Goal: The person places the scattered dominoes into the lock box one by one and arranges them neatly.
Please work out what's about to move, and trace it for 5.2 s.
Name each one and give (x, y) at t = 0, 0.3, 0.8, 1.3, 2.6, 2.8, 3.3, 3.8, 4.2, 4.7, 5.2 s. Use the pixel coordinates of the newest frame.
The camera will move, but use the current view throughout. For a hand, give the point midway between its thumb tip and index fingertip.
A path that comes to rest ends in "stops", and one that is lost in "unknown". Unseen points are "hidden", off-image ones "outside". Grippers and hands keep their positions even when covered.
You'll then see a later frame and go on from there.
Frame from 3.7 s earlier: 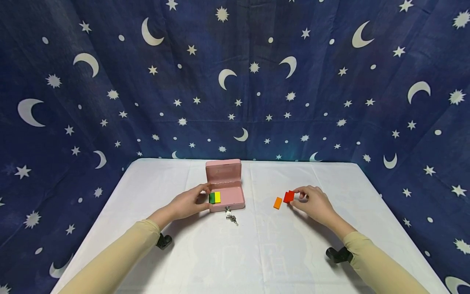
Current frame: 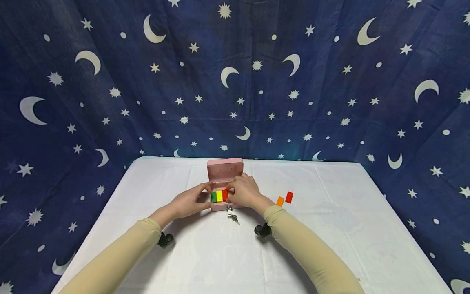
right hand: (228, 196) (228, 197) (227, 197) (227, 197) (269, 190) (278, 190) (295, 193) (294, 198) stops

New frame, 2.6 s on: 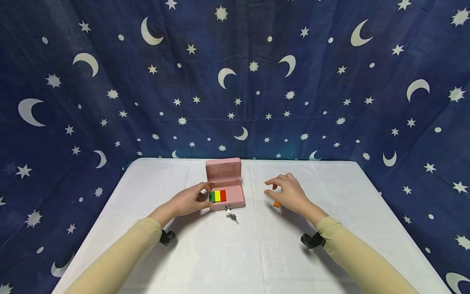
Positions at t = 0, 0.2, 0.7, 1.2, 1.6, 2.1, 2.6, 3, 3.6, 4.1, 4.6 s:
right hand: (267, 189) (276, 189) (293, 192) (292, 197) (292, 197) (291, 198) (291, 198) (292, 198) (291, 198) (292, 197) (286, 188)

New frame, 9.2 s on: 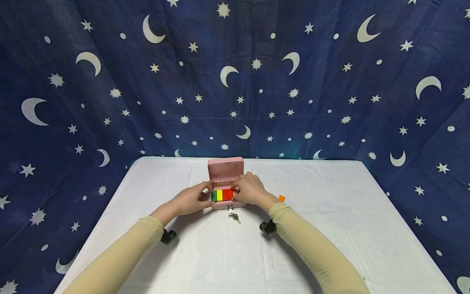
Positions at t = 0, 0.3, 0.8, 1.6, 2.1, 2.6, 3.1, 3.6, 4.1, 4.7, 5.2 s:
right hand: (233, 196) (233, 196) (232, 195) (236, 190) (246, 189) (263, 190) (277, 196) (284, 202) stops

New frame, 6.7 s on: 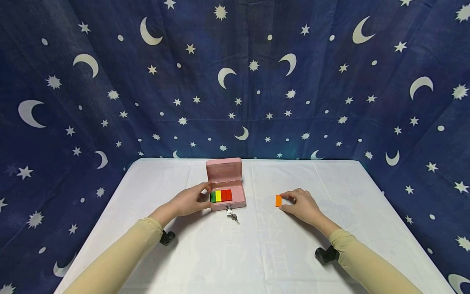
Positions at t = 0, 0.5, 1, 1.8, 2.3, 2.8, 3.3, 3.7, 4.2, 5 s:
orange domino: (278, 200) (278, 201) (278, 201) (278, 198) (277, 195) (273, 193) (267, 190) (263, 189) (255, 188) (244, 187)
right hand: (282, 203) (282, 202) (283, 202) (282, 200) (280, 198) (276, 195) (271, 192) (266, 191) (258, 189) (247, 188)

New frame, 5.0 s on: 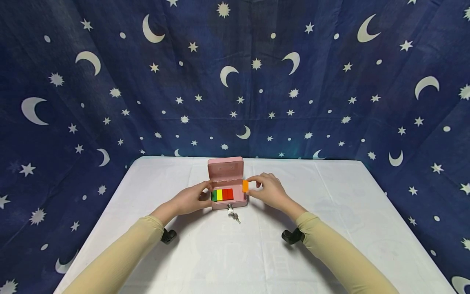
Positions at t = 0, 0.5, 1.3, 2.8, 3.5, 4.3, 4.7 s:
orange domino: (245, 186) (242, 185) (237, 186) (235, 191) stops
right hand: (248, 187) (245, 186) (241, 188) (238, 191) stops

